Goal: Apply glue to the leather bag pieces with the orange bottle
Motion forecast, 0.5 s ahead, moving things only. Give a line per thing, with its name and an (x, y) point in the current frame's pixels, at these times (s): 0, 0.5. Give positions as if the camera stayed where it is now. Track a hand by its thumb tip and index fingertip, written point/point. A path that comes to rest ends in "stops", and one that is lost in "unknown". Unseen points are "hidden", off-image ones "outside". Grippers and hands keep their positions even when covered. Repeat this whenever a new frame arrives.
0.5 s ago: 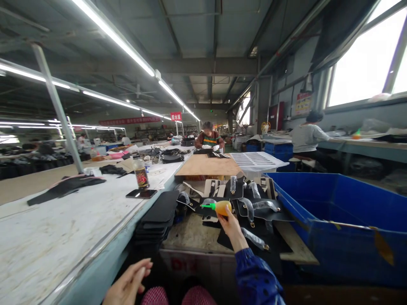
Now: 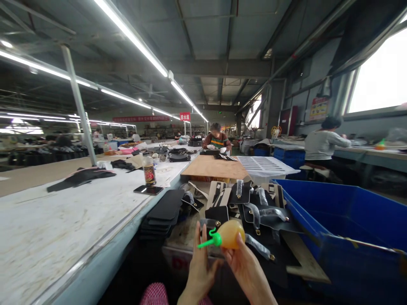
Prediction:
orange glue bottle with green nozzle: (230, 235) (187, 234)
black leather bag piece with beige backing: (211, 229) (175, 240)
left hand: (217, 257)/(205, 227) (175, 247)/(172, 242)
right hand: (234, 230)/(228, 229) (191, 230)/(183, 231)

